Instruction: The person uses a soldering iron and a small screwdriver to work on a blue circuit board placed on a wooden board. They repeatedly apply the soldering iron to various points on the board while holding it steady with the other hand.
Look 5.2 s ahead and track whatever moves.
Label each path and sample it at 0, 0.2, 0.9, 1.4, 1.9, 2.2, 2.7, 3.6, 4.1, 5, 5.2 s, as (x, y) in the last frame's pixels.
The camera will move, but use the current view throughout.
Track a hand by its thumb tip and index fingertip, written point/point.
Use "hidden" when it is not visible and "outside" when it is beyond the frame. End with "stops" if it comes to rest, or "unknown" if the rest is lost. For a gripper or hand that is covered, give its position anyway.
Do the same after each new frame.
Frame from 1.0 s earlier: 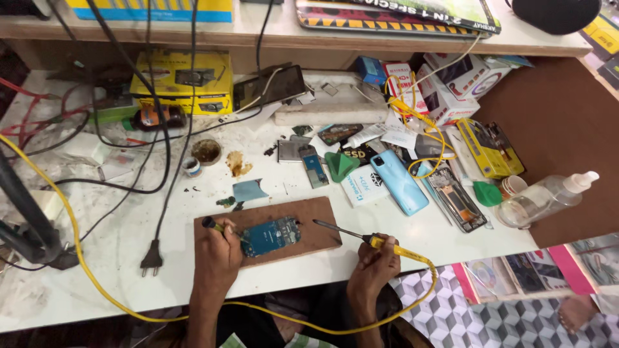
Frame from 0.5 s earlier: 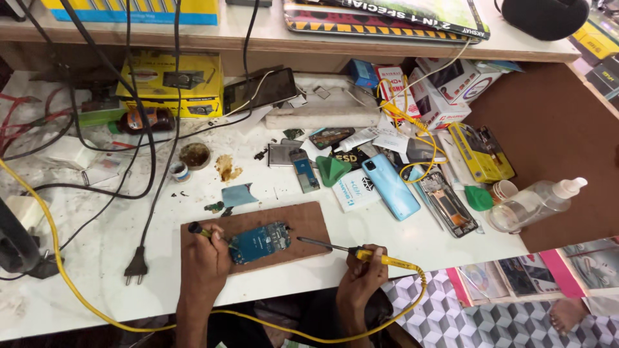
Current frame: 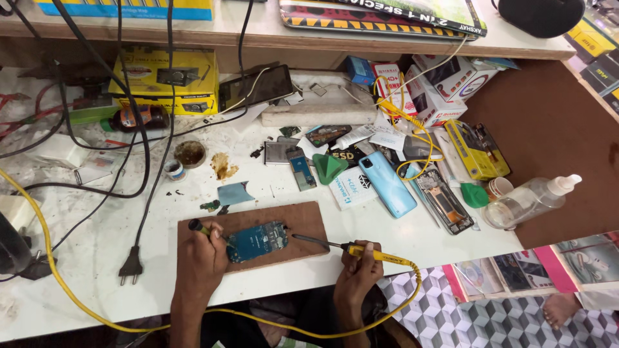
left hand: (216, 233)/(215, 233) (221, 234)/(220, 235) (224, 233)/(224, 233) (222, 234)/(221, 232) (221, 232)/(220, 230) (219, 231)/(219, 229) (219, 230)/(219, 229) (225, 230)/(225, 228) (224, 231)/(223, 228) (287, 309)/(297, 306) (291, 314)/(300, 311)

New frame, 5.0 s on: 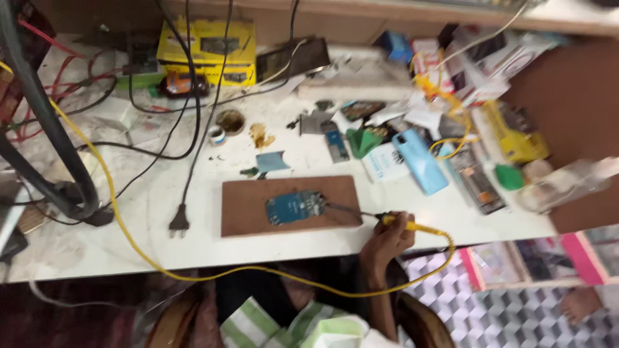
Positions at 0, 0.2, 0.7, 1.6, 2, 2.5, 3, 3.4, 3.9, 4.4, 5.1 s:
small black and green screwdriver: hidden hidden (378, 303) (252, 187) (245, 184) (280, 171) (230, 183) (237, 193) (251, 190) stops
left hand: (320, 268)/(329, 266) (324, 273)/(332, 271) (320, 277)/(330, 271) (261, 184)/(260, 188) (255, 182)/(255, 187) (285, 174)/(286, 179) (236, 187)/(237, 199) (245, 192)/(250, 197) (258, 188)/(257, 196) stops

